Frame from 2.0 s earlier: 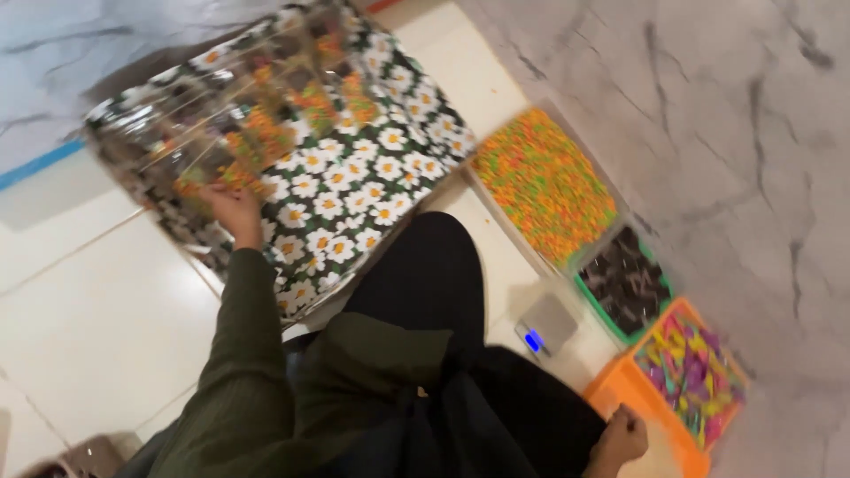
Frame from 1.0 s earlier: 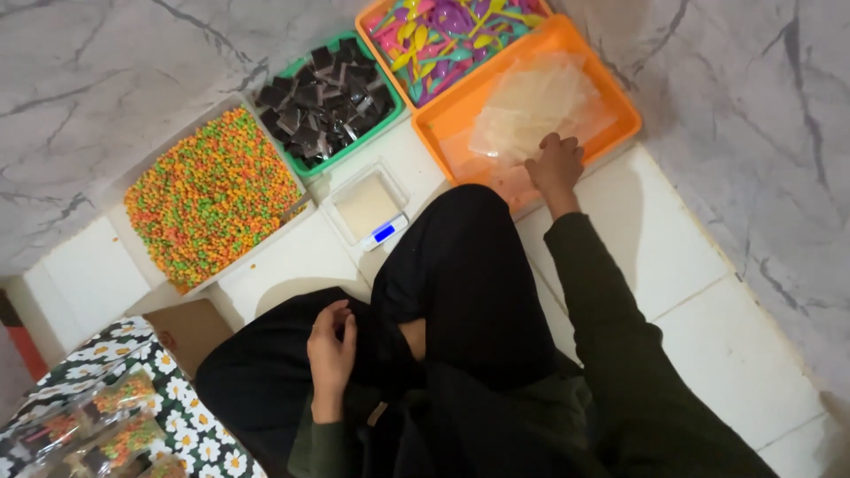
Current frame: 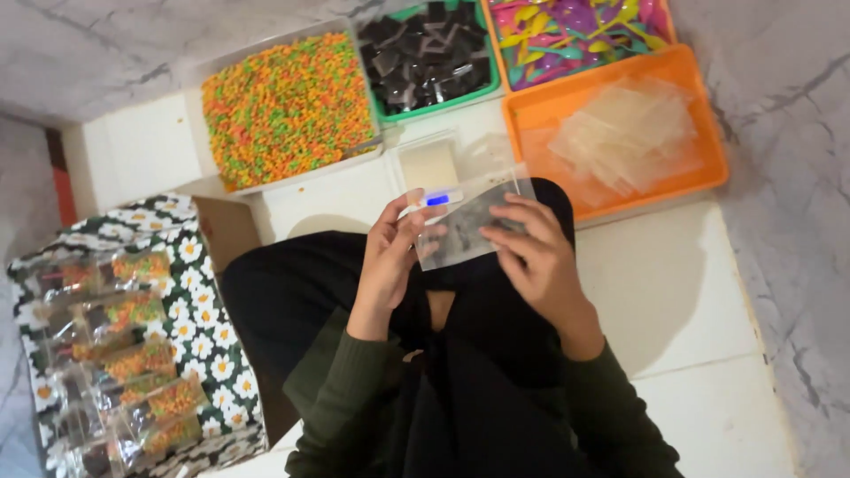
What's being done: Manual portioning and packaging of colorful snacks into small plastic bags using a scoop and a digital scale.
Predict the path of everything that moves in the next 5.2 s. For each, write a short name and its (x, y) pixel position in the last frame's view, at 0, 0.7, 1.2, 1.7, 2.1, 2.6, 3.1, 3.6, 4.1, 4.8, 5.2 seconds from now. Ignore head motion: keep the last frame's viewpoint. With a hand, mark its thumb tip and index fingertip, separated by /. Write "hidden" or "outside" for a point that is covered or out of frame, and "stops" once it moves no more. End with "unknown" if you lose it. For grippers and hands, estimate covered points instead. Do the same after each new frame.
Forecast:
clear plastic zip bag: (471, 216) (411, 243) (400, 250) (416, 274) (421, 243) (414, 200) (411, 195) (403, 176) (377, 244) (351, 254) (343, 230)
small purple plastic spoon: hidden hidden hidden hidden hidden hidden outside (475, 89) (381, 232) (353, 244) (334, 219)
left hand: (419, 215)/(422, 193) (357, 251)/(355, 231) (348, 258)/(346, 241) (437, 323)/(385, 226) (443, 272)/(427, 204) (428, 223)/(404, 173) (426, 218)/(400, 170) (427, 195)/(376, 134) (402, 273)/(373, 204) (373, 272)/(330, 208) (361, 249)/(313, 189)
right hand: (501, 239)/(478, 228) (465, 234)/(465, 200) (456, 243)/(451, 231) (446, 274)/(433, 270) (460, 245)/(429, 233) (555, 30)/(549, 15) (570, 11)/(571, 3) (495, 71)/(498, 73) (384, 243)/(380, 234) (374, 251)/(368, 240) (346, 209)/(351, 202)

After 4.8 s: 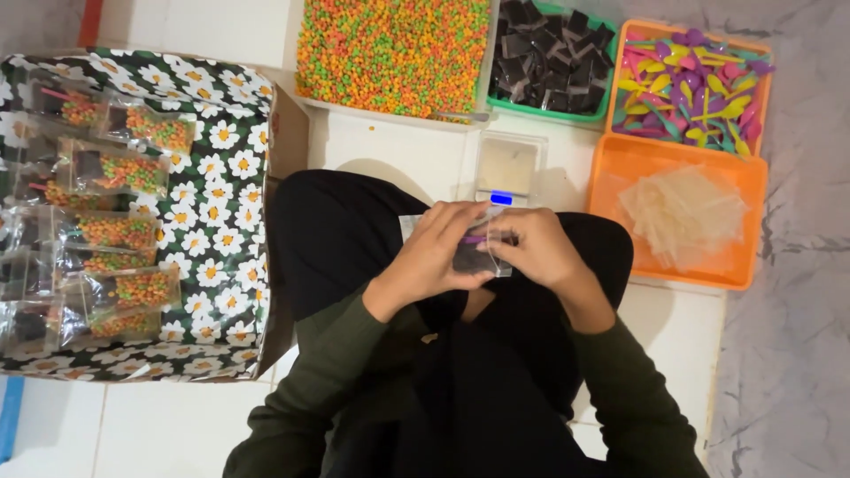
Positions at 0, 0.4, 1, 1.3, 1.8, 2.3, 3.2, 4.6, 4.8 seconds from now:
clear plastic zip bag: (465, 246) (469, 219) (363, 108) (359, 100) (359, 84) (396, 61) (372, 46) stops
small purple plastic spoon: (475, 239) (471, 207) (360, 110) (355, 104) (350, 93) hidden hidden (366, 49) (366, 44)
metal spoon: (454, 117) (454, 117) (466, 120) (430, 98) (422, 80) (455, 5) (433, 89) (464, 66) (435, 98)
left hand: (491, 279)/(490, 201) (484, 248)/(478, 172) (394, 111)/(345, 76) (389, 105)/(339, 71) (387, 92)/(336, 58) (407, 77)/(374, 31) (391, 62)/(349, 21) (394, 65)/(353, 29) (396, 65)/(353, 29)
right hand: (484, 252)/(482, 238) (484, 201)/(499, 199) (493, 125)/(491, 116) (450, 96)/(448, 88) (458, 71)/(447, 72) outside (463, 89)/(454, 88) (501, 61)/(491, 64) (463, 96)/(454, 92)

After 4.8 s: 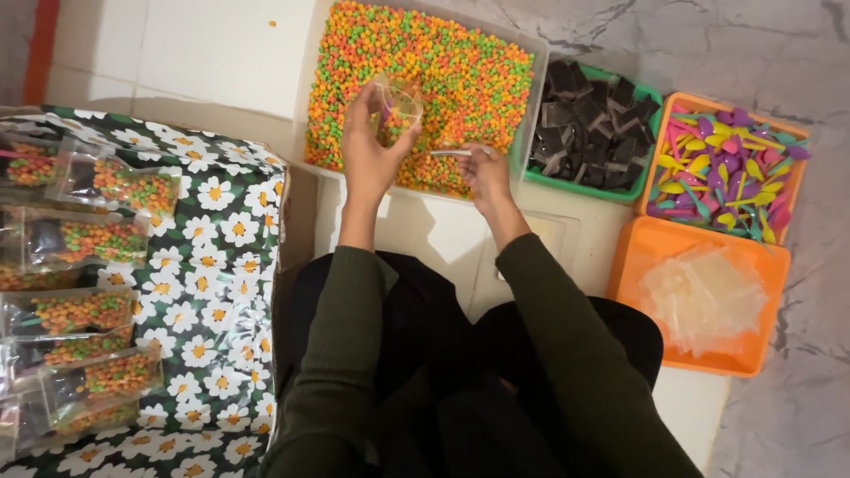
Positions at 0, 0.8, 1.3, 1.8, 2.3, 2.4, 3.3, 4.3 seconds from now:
clear plastic zip bag: (394, 110) (410, 123) (391, 121) (383, 119) (475, 158) (503, 172) (551, 212) (524, 228)
small purple plastic spoon: (385, 104) hidden hidden hidden hidden hidden (559, 212) (535, 218)
metal spoon: (449, 153) (484, 95) (508, 96) (484, 158) (492, 159) stops
left hand: (417, 130)/(372, 85) (424, 146)/(393, 95) (399, 115)/(377, 80) (392, 131)/(364, 70) (496, 188)/(466, 120) (518, 194)/(499, 137) (407, 216)/(409, 197) (395, 219)/(403, 209)
right hand: (476, 149)/(467, 143) (530, 81)/(514, 77) (561, 91)/(546, 90) (522, 155)/(513, 153) (516, 189)/(535, 160) (541, 181)/(540, 173) (609, 221)/(605, 218) (588, 254)/(605, 243)

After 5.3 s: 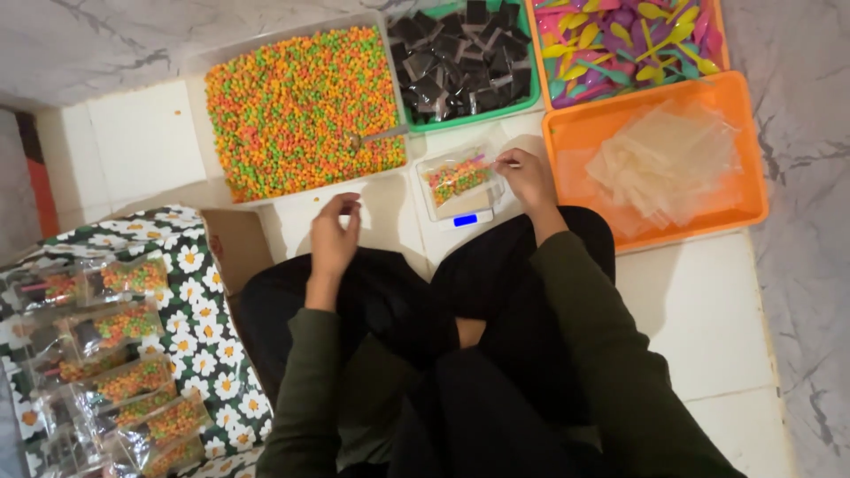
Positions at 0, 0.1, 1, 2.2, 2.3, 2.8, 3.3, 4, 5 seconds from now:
clear plastic zip bag: (461, 178) (462, 172) (413, 169) (415, 325) (419, 339) (422, 352) (420, 348) (412, 347) (411, 356)
small purple plastic spoon: (469, 163) (471, 157) hidden hidden hidden hidden (405, 334) (399, 335) hidden
dark chocolate sachet: hidden hidden (520, 62) (427, 285) (431, 298) (427, 305) (424, 296) (418, 313) (407, 314)
left hand: (356, 213)/(359, 198) (389, 208)/(388, 189) (388, 168)/(404, 161) (374, 298)/(396, 281) (377, 312)/(398, 293) (379, 324)/(402, 311) (380, 321)/(403, 308) (377, 320)/(399, 309) (375, 301)/(395, 290)
right hand: (492, 165)/(495, 161) (492, 162)/(492, 158) (516, 68)/(529, 61) (430, 277)/(432, 269) (435, 289)/(435, 283) (437, 298)/(436, 289) (434, 291)/(435, 282) (421, 296)/(426, 296) (416, 309)/(407, 294)

